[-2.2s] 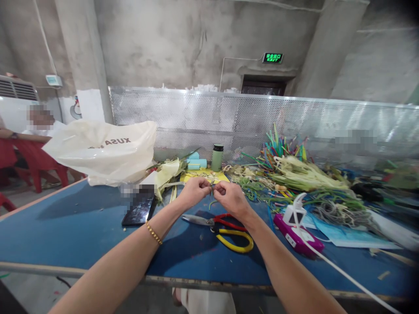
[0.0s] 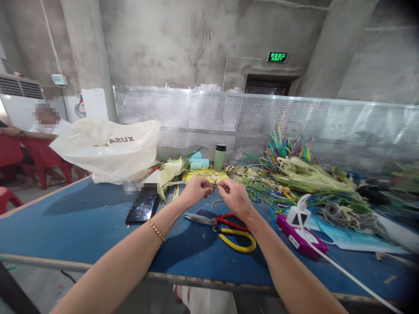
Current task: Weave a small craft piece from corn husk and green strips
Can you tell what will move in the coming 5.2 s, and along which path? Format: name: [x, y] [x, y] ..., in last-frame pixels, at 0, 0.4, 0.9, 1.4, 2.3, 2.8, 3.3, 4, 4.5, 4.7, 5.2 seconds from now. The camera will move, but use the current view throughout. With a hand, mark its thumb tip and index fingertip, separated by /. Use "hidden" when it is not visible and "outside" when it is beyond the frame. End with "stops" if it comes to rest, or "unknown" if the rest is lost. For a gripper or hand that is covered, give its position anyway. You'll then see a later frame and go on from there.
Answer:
left hand: [213, 191]/[211, 193] [212, 192]/[212, 195] [211, 197]/[212, 199] [219, 190]/[217, 191] [212, 189]/[212, 191] [216, 188]/[214, 191] [213, 195]/[212, 198] [215, 197]/[214, 200] [218, 195]/[214, 201] [217, 193]/[213, 197] [212, 188]/[209, 189]
right hand: [220, 187]/[217, 189] [216, 187]/[217, 191] [218, 192]/[220, 195] [220, 188]/[221, 191] [219, 189]/[216, 192] [221, 185]/[217, 183] [219, 189]/[220, 193] [217, 191]/[220, 197] [218, 189]/[220, 195] [215, 191]/[217, 196] [220, 177]/[218, 176]

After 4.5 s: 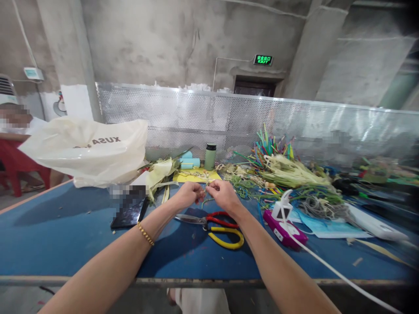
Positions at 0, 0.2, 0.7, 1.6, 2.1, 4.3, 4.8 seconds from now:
small woven husk craft piece: [205, 188] [204, 186] [204, 178] [221, 170] [220, 169] [220, 170] [222, 166]
left hand: [207, 193]/[203, 199] [206, 191]/[203, 195] [201, 187]/[199, 187] [205, 196]/[206, 193] [193, 187]/[191, 187] unknown
right hand: [207, 187]/[209, 193] [205, 189]/[206, 194] [208, 175]/[207, 174] [221, 174]/[220, 172] [220, 173]/[217, 172] [220, 172]/[216, 172] [224, 169]/[221, 167]

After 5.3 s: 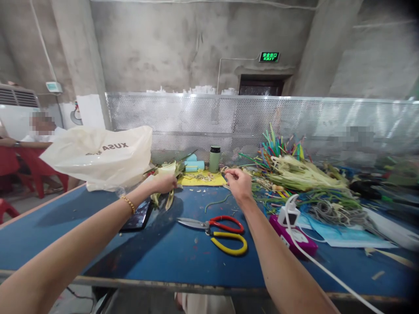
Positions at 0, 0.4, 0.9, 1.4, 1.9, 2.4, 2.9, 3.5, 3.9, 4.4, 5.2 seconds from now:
small woven husk craft piece: [225, 171] [223, 172] [220, 174] [213, 179] [208, 181] [210, 182] [203, 186] [220, 172] [222, 171] [223, 174] [224, 178]
long tapered corn husk strip: [170, 201] [170, 201] [170, 201] [165, 198] [202, 180] [215, 184] [200, 190] [194, 202] [193, 202] [187, 203] [177, 193]
left hand: [172, 187]/[174, 189] [164, 178]/[166, 180] [162, 173]/[161, 174] [173, 198]/[172, 197] [202, 195]/[204, 193] [209, 192]/[206, 190] [203, 191]/[196, 197] [198, 203]/[192, 202] [198, 202]/[195, 203] [195, 203]/[192, 203] [186, 192]/[181, 193]
right hand: [227, 174]/[224, 173] [224, 175]/[221, 174] [221, 177]/[217, 176] [216, 183]/[211, 183] [204, 180]/[208, 191] [206, 179]/[210, 186] [200, 186]/[205, 191] [222, 169]/[220, 174] [225, 172]/[224, 181] unknown

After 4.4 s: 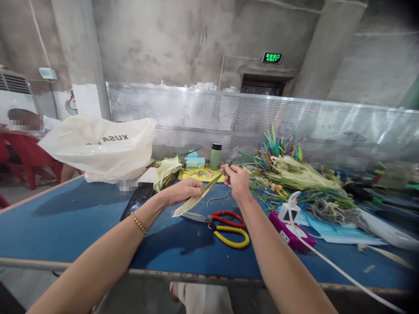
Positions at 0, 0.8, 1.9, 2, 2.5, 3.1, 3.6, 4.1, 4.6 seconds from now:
scissors with red and yellow handles: [217, 223] [217, 223] [230, 191] [235, 191] [234, 189] [232, 183] [215, 194] [220, 193] [226, 176]
long tapered corn husk strip: [198, 194] [186, 186] [185, 175] [183, 178] [189, 184] [172, 165] [178, 165] [182, 172] [181, 168]
left hand: [200, 197]/[197, 197] [190, 186]/[185, 187] [183, 177]/[183, 180] [184, 178]/[186, 181] [188, 187]/[192, 190] [181, 169]/[177, 167] [185, 166]/[183, 166] [191, 171]/[190, 169] [188, 170]/[189, 168]

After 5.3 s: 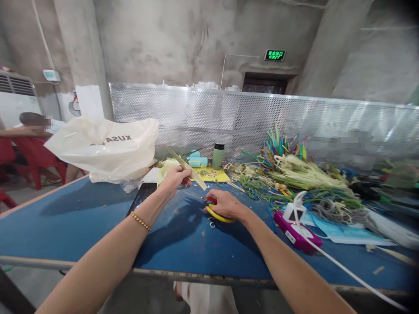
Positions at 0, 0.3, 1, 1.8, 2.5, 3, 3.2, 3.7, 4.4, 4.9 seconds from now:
scissors with red and yellow handles: [212, 207] [229, 198] [249, 206] stops
long tapered corn husk strip: [187, 168] [188, 170] [201, 180] [204, 174] [211, 184] [211, 183] [216, 183] [218, 182] [212, 181] [210, 192]
left hand: [193, 171]/[191, 176] [194, 172]/[191, 176] [203, 185]/[201, 189] [210, 188]/[207, 190] [211, 190]/[208, 196] [211, 191]/[207, 198] [208, 194]/[209, 202] [210, 195]/[210, 202] [209, 190]/[208, 194] [215, 190]/[207, 197]
right hand: [206, 209]/[206, 198] [228, 200]/[230, 195] [199, 190]/[206, 194] [206, 185]/[207, 190] [205, 183]/[209, 187] [211, 189]/[211, 190] [214, 190]/[211, 190] [217, 186]/[213, 183] [215, 179]/[216, 187] [229, 168]/[227, 170]

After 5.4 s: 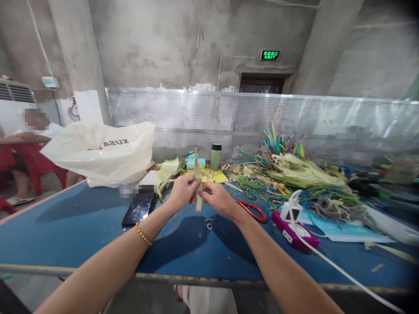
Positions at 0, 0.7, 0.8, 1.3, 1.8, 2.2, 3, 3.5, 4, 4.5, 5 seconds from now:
long tapered corn husk strip: [198, 181] [196, 179] [195, 178] [200, 173] [199, 169] [198, 167] [197, 169] [193, 170] [194, 166] [194, 170] [190, 172]
left hand: [202, 180]/[197, 190] [199, 177]/[194, 187] [198, 177]/[193, 186] [207, 183]/[202, 189] [200, 181]/[196, 188] [206, 186]/[200, 191] [203, 192]/[200, 197] [202, 195]/[198, 197] [201, 193]/[198, 198] [202, 196]/[198, 199] [201, 199]/[196, 201]
right hand: [201, 193]/[202, 197] [199, 192]/[204, 195] [199, 191]/[204, 196] [204, 184]/[206, 191] [200, 190]/[203, 195] [202, 187]/[206, 194] [205, 197]/[206, 199] [205, 197]/[207, 198] [204, 194]/[205, 195] [204, 197]/[205, 197] [204, 197]/[204, 198]

